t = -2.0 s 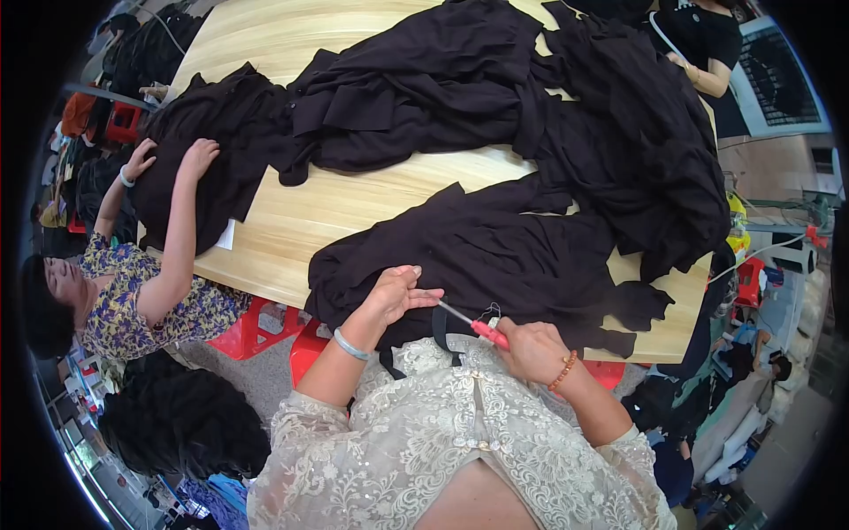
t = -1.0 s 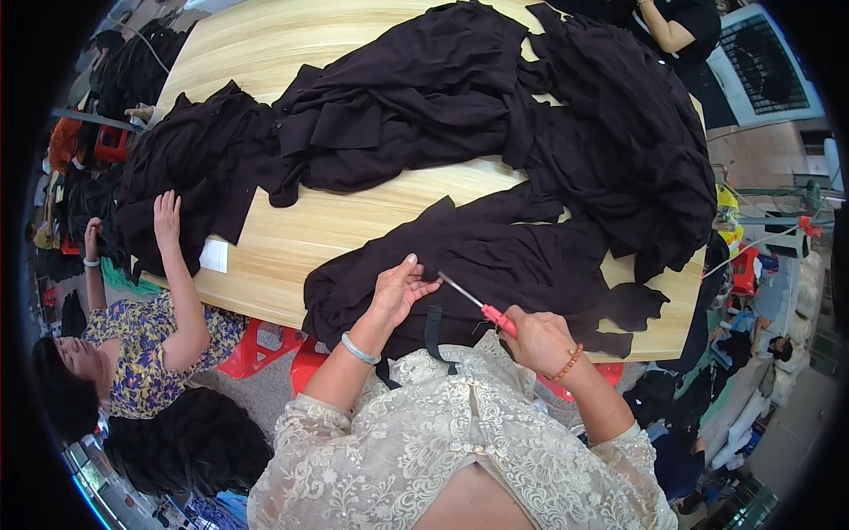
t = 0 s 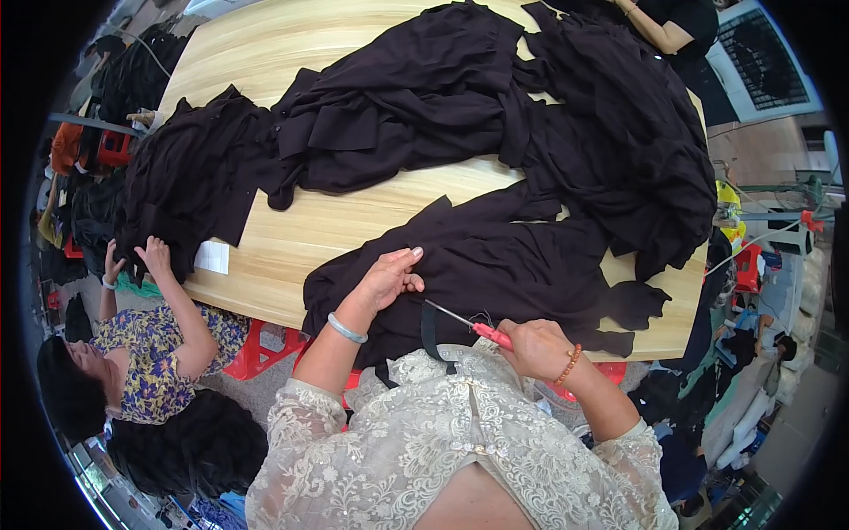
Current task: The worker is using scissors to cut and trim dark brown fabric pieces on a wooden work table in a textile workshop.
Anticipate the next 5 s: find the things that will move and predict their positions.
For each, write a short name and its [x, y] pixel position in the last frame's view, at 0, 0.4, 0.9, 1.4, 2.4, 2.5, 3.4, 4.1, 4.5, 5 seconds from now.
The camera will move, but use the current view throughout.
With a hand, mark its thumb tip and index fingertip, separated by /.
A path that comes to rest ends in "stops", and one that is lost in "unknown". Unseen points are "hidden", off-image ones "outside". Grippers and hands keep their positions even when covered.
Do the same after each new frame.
red air blow gun with metal nozzle: [488, 333] [518, 284] [570, 273] [519, 311] [514, 326] [514, 326] [484, 336] [485, 334] [496, 336] [487, 342]
left hand: [419, 249]/[413, 261] [400, 209]/[407, 203] [402, 294]/[397, 285] [434, 286]/[424, 281] [432, 292]/[430, 285] [433, 296]/[429, 289] [391, 308]/[384, 298] [395, 310]/[390, 301] [397, 308]/[395, 300] [389, 285]/[387, 279]
right hand: [503, 347]/[509, 335] [524, 301]/[526, 287] [574, 290]/[575, 275] [533, 321]/[528, 308] [525, 339]/[530, 326] [524, 339]/[530, 328] [499, 345]/[496, 333] [496, 349]/[500, 334] [508, 346]/[507, 332] [496, 354]/[496, 340]

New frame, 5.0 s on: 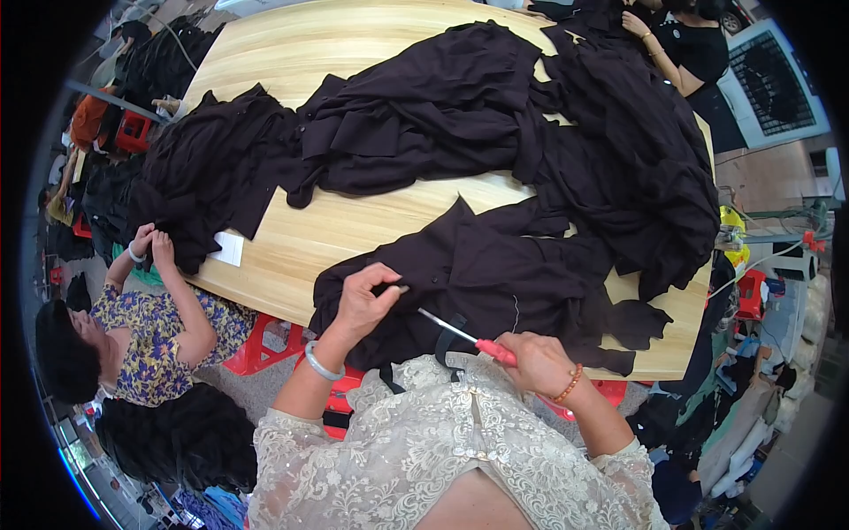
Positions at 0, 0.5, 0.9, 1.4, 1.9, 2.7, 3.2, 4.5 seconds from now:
red air blow gun with metal nozzle: [491, 350] [505, 293] [619, 142] [538, 304] [502, 317] [494, 327] [501, 317] [559, 307]
dark brown button shirt: [484, 281] [452, 229] [465, 42] [457, 104] stops
left hand: [400, 288]/[398, 282] [238, 127]/[229, 112] [250, 54]/[243, 48] [438, 279]/[432, 271] [442, 261]/[441, 262] [425, 258]/[428, 259] [421, 254]/[422, 258] [420, 323]/[426, 308]
right hand: [499, 362]/[500, 349] [503, 302]/[512, 299] [618, 163]/[619, 132] [539, 313]/[543, 302] [513, 331]/[522, 327] [502, 343]/[515, 333] [505, 330]/[517, 323] [562, 326]/[572, 321]

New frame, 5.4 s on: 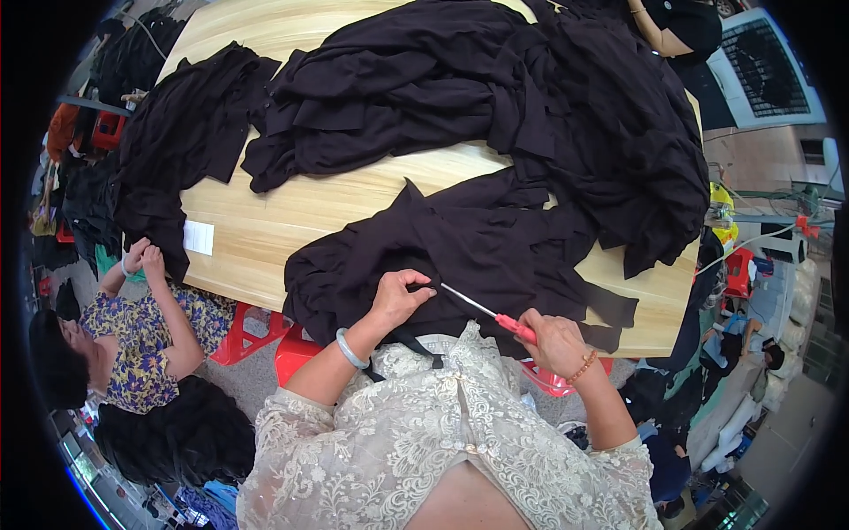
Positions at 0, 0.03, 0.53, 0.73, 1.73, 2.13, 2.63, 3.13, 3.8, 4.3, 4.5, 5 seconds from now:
red air blow gun with metal nozzle: [511, 325] [510, 326] [504, 323] [498, 329] [468, 331] [466, 332] [471, 326] [473, 332] [474, 336] [511, 287] [525, 268] [554, 225]
dark brown button shirt: [464, 252] [464, 252] [463, 250] [463, 248] [457, 254] [457, 254] [457, 255] [457, 254] [457, 255] [396, 227] [427, 106] [424, 69]
left hand: [430, 291]/[425, 286] [430, 292]/[425, 286] [428, 301]/[422, 293] [395, 312]/[388, 296] [379, 312]/[373, 304] [382, 310]/[376, 303] [385, 308]/[381, 300] [392, 310]/[388, 301] [354, 234]/[353, 219] [170, 194]/[189, 161] [158, 104]/[172, 86] [308, 260]/[284, 238]
right hand: [519, 338]/[529, 326] [518, 341]/[529, 330] [514, 340]/[523, 328] [511, 342]/[515, 328] [487, 344]/[489, 327] [483, 346]/[491, 331] [485, 344]/[493, 328] [488, 349]/[496, 333] [486, 347]/[490, 334] [492, 261]/[487, 234] [575, 162]/[567, 137] [538, 246]/[548, 252]

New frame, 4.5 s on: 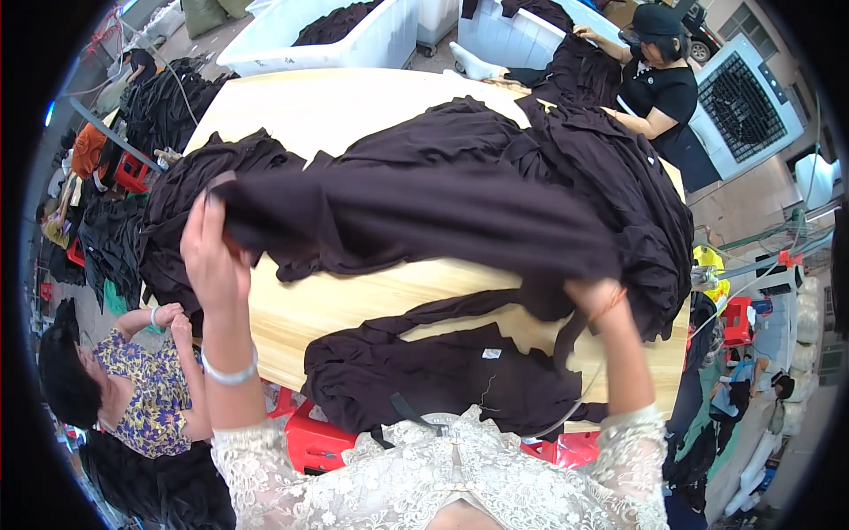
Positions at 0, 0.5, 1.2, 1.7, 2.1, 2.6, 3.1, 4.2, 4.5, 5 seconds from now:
red air blow gun with metal nozzle: [525, 356] [551, 315] [527, 337] [553, 337] [546, 332] [544, 321] [497, 350] [514, 330] [540, 320] [609, 330]
dark brown button shirt: [438, 219] [434, 178] stops
dark brown button shirt: [444, 374] [444, 374] [440, 354] [447, 341] [440, 339] [442, 332] [446, 335] [460, 331] [454, 340] [457, 369]
left hand: [209, 190]/[221, 175] [326, 345]/[305, 322] [391, 373]/[373, 360] [391, 413]/[380, 400] [415, 417]/[417, 403] [385, 379]/[386, 361] [353, 344]/[349, 320] [372, 357]/[364, 334] [361, 350]/[362, 342] [329, 350]/[336, 345]
right hand: [566, 259]/[558, 236] [536, 335]/[546, 339] [535, 373]/[537, 344] [538, 368]/[555, 345] [523, 373]/[548, 340] [534, 357]/[549, 328] [495, 380]/[507, 357] [504, 363]/[510, 360] [534, 354]/[538, 352] [588, 375]/[594, 359]

